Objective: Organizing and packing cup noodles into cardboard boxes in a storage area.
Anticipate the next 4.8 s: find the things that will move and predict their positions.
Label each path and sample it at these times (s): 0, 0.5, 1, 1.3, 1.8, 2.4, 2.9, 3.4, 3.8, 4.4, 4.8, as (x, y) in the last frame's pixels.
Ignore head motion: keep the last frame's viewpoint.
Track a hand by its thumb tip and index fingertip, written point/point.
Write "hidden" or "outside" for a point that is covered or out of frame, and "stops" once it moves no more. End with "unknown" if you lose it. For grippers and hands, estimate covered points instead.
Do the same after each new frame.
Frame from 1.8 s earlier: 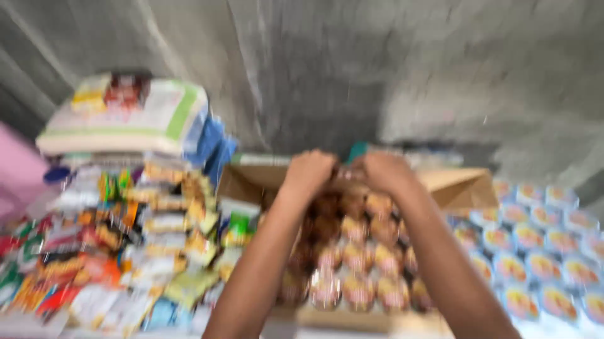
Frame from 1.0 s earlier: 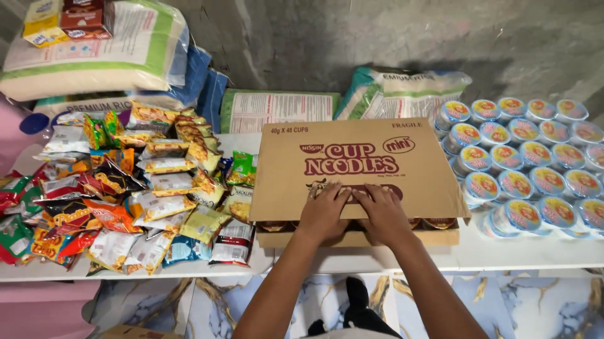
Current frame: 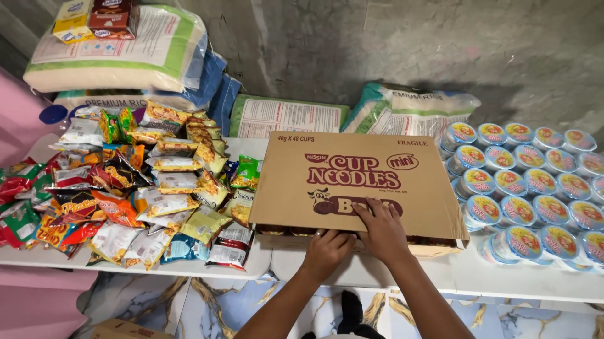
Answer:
left hand: (347, 245)/(353, 237) (346, 243)/(349, 231) (349, 229)/(351, 205) (352, 246)/(345, 199) (354, 243)/(350, 202) (350, 249)/(354, 202) (350, 252)/(353, 203) (354, 251)/(354, 201) (355, 247)/(354, 203) (288, 188)/(263, 176) (280, 186)/(266, 184)
right hand: (359, 230)/(355, 202) (355, 229)/(353, 201) (356, 232)/(354, 203) (358, 233)/(355, 205) (353, 241)/(357, 208) (349, 246)/(359, 198) (357, 251)/(360, 202) (352, 248)/(360, 200) (350, 245)/(360, 200) (407, 192)/(434, 179) (409, 191)/(439, 181)

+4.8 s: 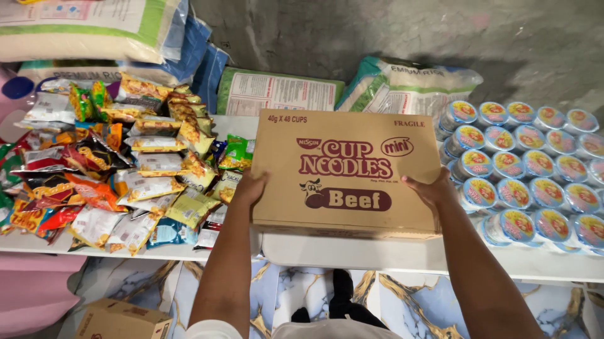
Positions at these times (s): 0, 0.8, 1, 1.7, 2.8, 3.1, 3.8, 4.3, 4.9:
Beef Cup Noodles cardboard box: (346, 173) (347, 176) (346, 174) (347, 173) (349, 174) (348, 174) (347, 177) (343, 194) (337, 208)
left hand: (269, 171)/(254, 168) (256, 141)/(268, 148) (256, 139)/(269, 143) (264, 141)/(268, 146) (255, 140)/(252, 157) (255, 139)/(253, 156) (268, 149)/(272, 155) (256, 168)/(263, 172) (242, 185)/(248, 191)
right hand: (403, 177)/(434, 166) (417, 146)/(409, 161) (417, 146)/(407, 160) (416, 144)/(405, 156) (417, 146)/(412, 162) (416, 145)/(411, 161) (416, 152)/(405, 165) (412, 168)/(402, 179) (412, 190)/(414, 196)

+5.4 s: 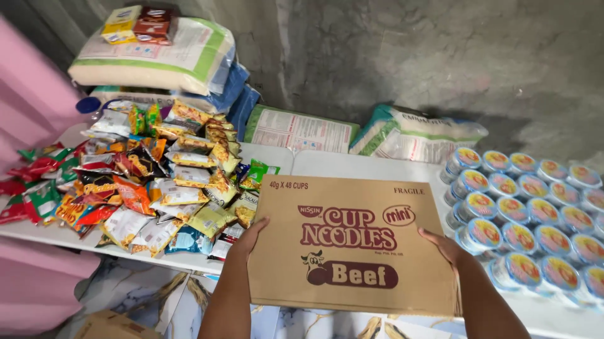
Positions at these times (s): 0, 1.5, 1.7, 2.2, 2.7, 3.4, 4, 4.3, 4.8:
Beef Cup Noodles cardboard box: (351, 243) outside outside outside outside outside outside outside outside
left hand: (268, 217)/(274, 220) outside outside outside outside outside outside outside outside
right hand: (420, 228)/(418, 239) (405, 289)/(405, 291) (366, 314)/(364, 307) outside outside outside outside outside outside

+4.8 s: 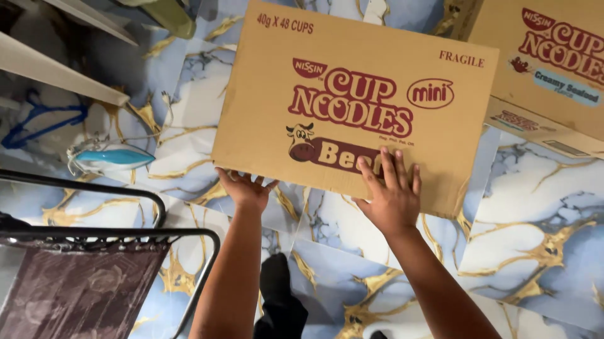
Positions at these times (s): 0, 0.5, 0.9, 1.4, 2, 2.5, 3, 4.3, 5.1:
Beef Cup Noodles cardboard box: (353, 111) (328, 100) (311, 53) (311, 53) (311, 53) (311, 53) (311, 53) hidden hidden
Creamy Seafood Cup Noodles cardboard box: (552, 61) (552, 61) (552, 61) (552, 61) outside outside outside hidden outside
left hand: (217, 169)/(235, 161) (313, 172)/(314, 146) (366, 164)/(371, 130) (437, 108)/(461, 76) (362, 76)/(316, 55) (397, 70)/(352, 46) (408, 114)/(385, 87) unknown
right hand: (351, 201)/(361, 160) (338, 178)/(345, 148) (414, 147)/(439, 101) (466, 110)/(502, 57) (427, 95)/(443, 65) (481, 107)/(524, 89) (572, 174)/(584, 162) unknown

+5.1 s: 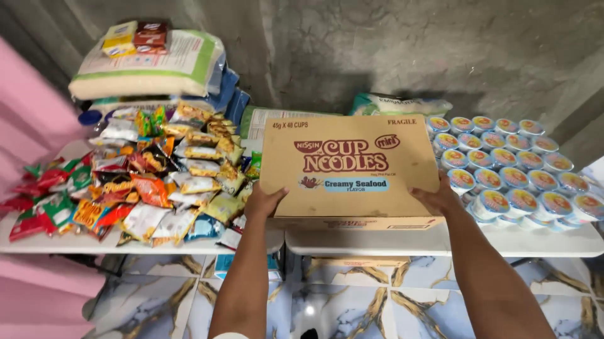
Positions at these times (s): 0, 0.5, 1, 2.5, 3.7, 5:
Creamy Seafood Cup Noodles cardboard box: (351, 169) (343, 176) (338, 176) (344, 175) stops
light blue mini noodle cup: (460, 181) (460, 181) (460, 181) (460, 181) (460, 181) (344, 157)
left hand: (287, 190)/(263, 183) (299, 210)/(272, 172) (306, 220)/(316, 189) (323, 218)/(322, 203) (455, 194)/(452, 191) (355, 168)/(338, 155)
right hand: (410, 191)/(435, 173) (375, 206)/(390, 170) (358, 212)/(339, 179) (337, 210)/(335, 206) (460, 196)/(476, 190) (351, 161)/(348, 140)

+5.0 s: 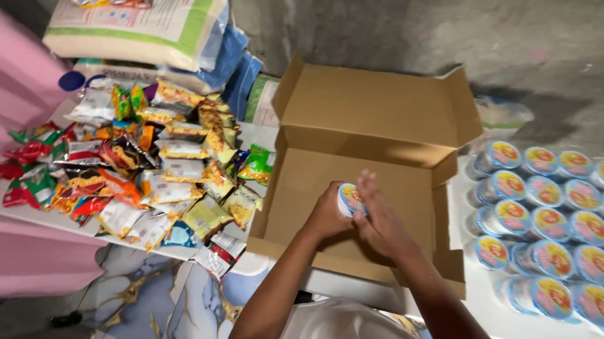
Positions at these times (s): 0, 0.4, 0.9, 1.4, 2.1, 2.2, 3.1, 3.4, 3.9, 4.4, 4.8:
light blue mini noodle cup: (351, 201) (338, 214) (345, 204) (316, 181) (304, 167) (305, 166) (302, 153) stops
light blue mini noodle cup: (510, 218) (510, 218) (510, 218) (510, 218) (510, 218) (510, 218) (510, 218) (510, 218) (510, 217) (491, 219) (384, 199)
left hand: (363, 215)/(347, 186) (342, 232)/(334, 198) (351, 220)/(337, 186) (311, 188)/(311, 194) (299, 175)/(301, 177) (300, 175)/(301, 175) (392, 186)/(393, 182) (487, 210)/(485, 203) (504, 221)/(490, 211) (482, 215)/(473, 202) (392, 218)/(381, 186)
right hand: (357, 212)/(362, 179) (360, 214)/(366, 185) (363, 203)/(352, 200) (316, 180)/(320, 174) (304, 166)/(306, 166) (306, 164)/(308, 165) (395, 200)/(395, 190) (486, 227)/(504, 220) (500, 232)/(523, 230) (498, 222)/(501, 216) (397, 201)/(410, 176)

